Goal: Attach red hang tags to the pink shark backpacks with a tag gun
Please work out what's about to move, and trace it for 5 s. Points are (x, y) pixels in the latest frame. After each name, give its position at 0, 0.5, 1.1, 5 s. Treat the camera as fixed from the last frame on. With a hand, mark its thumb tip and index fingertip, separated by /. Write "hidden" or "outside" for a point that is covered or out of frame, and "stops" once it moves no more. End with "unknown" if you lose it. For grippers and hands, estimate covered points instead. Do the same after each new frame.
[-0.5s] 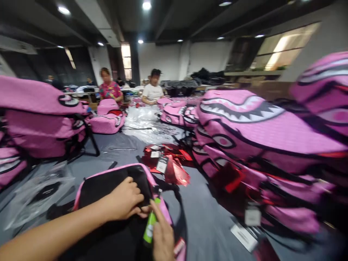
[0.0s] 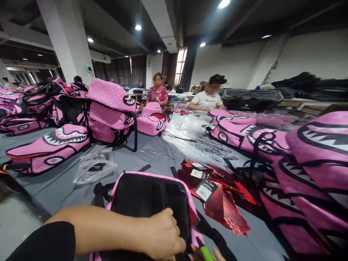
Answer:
pink shark backpack: (150, 210) (152, 239) (147, 237) outside
left hand: outside/(173, 245) outside/(176, 248) (180, 256)/(176, 245) outside/(170, 257)

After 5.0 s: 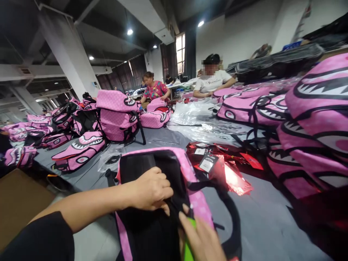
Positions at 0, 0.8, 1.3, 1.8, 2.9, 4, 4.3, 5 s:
pink shark backpack: (158, 207) (176, 259) (193, 260) outside (194, 250) (195, 251) (199, 256) outside
green pen-shaped tool: (190, 239) outside (201, 253) outside (208, 220) (206, 221) (208, 220) (201, 227)
left hand: (175, 213)/(164, 197) (187, 250)/(182, 238) (190, 196)/(199, 171) (191, 207)/(205, 181) (193, 194)/(202, 179) (193, 192)/(202, 179) (192, 193)/(202, 178) (168, 196)/(198, 176)
right hand: (188, 238)/(179, 217) outside/(203, 253) (192, 227)/(187, 214) (197, 245)/(194, 220) (200, 220)/(190, 210) (198, 217)/(190, 210) (197, 217)/(192, 211) (192, 223)/(187, 216)

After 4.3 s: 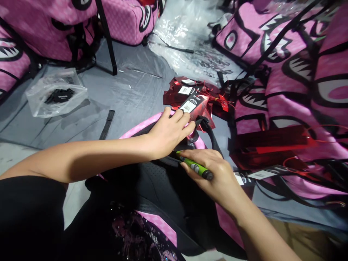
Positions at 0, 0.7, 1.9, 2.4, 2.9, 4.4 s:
pink shark backpack: (177, 188) (172, 196) (173, 183) (171, 183) (171, 183) (115, 152)
green pen-shaped tool: (196, 167) (188, 175) (173, 157) (174, 156) (171, 154) (107, 68)
left hand: (178, 138)/(194, 121) (150, 143)/(192, 120) (156, 129)/(174, 109) (155, 127)/(174, 108) (156, 127)/(174, 108) (108, 139)/(111, 103)
right hand: (184, 163)/(178, 158) (179, 171)/(175, 165) (163, 151)/(161, 144) (163, 151)/(161, 143) (163, 151)/(162, 142) (98, 74)/(85, 72)

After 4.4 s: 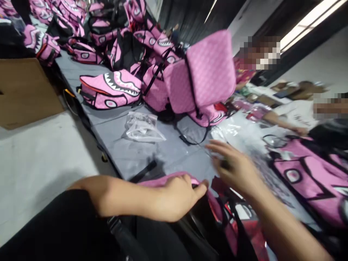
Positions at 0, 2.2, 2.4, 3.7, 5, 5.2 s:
pink shark backpack: (188, 221) (174, 225) (177, 240) (166, 253) (169, 241) (168, 244)
green pen-shaped tool: (224, 164) hidden (218, 202) (185, 226) (191, 164) (217, 188)
clear plastic bag of black parts: (143, 128) (181, 168) (180, 173) stops
left hand: (182, 200)/(207, 181) (154, 190)/(174, 181) (159, 190)/(176, 179) (163, 193)/(179, 176) (165, 201)/(166, 202) (166, 198)/(166, 196)
right hand: (210, 158)/(200, 149) (185, 177)/(179, 170) (214, 200)/(207, 195) (185, 223)/(176, 204) (192, 162)/(188, 160) (193, 179)/(190, 173)

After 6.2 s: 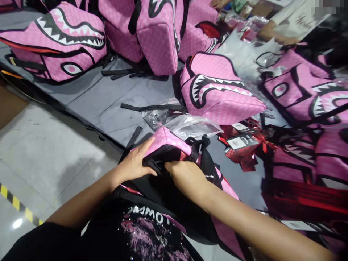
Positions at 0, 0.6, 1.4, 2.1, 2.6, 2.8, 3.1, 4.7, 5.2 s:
pink shark backpack: (174, 185) (169, 180) (173, 182) (181, 190) hidden hidden hidden hidden (264, 64)
green pen-shaped tool: hidden (155, 163) (161, 156) (221, 193) hidden hidden hidden hidden hidden
left hand: (156, 174)/(156, 137) (150, 169)/(149, 136) (152, 166)/(151, 136) (159, 179)/(154, 149) unknown
right hand: (174, 169)/(168, 172) (157, 165)/(152, 161) (159, 157)/(158, 160) (219, 194)/(217, 199) unknown

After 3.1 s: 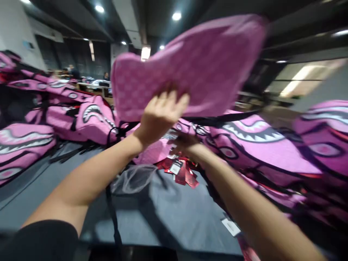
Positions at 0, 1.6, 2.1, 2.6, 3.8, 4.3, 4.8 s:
pink shark backpack: (188, 73) hidden (151, 129) stops
pink shark backpack: (325, 134) (200, 217) (145, 245) (120, 211) (127, 227) (130, 223) (137, 222)
green pen-shaped tool: hidden hidden hidden hidden (170, 240) (189, 244) (177, 213)
right hand: (173, 143)/(168, 141) outside unknown

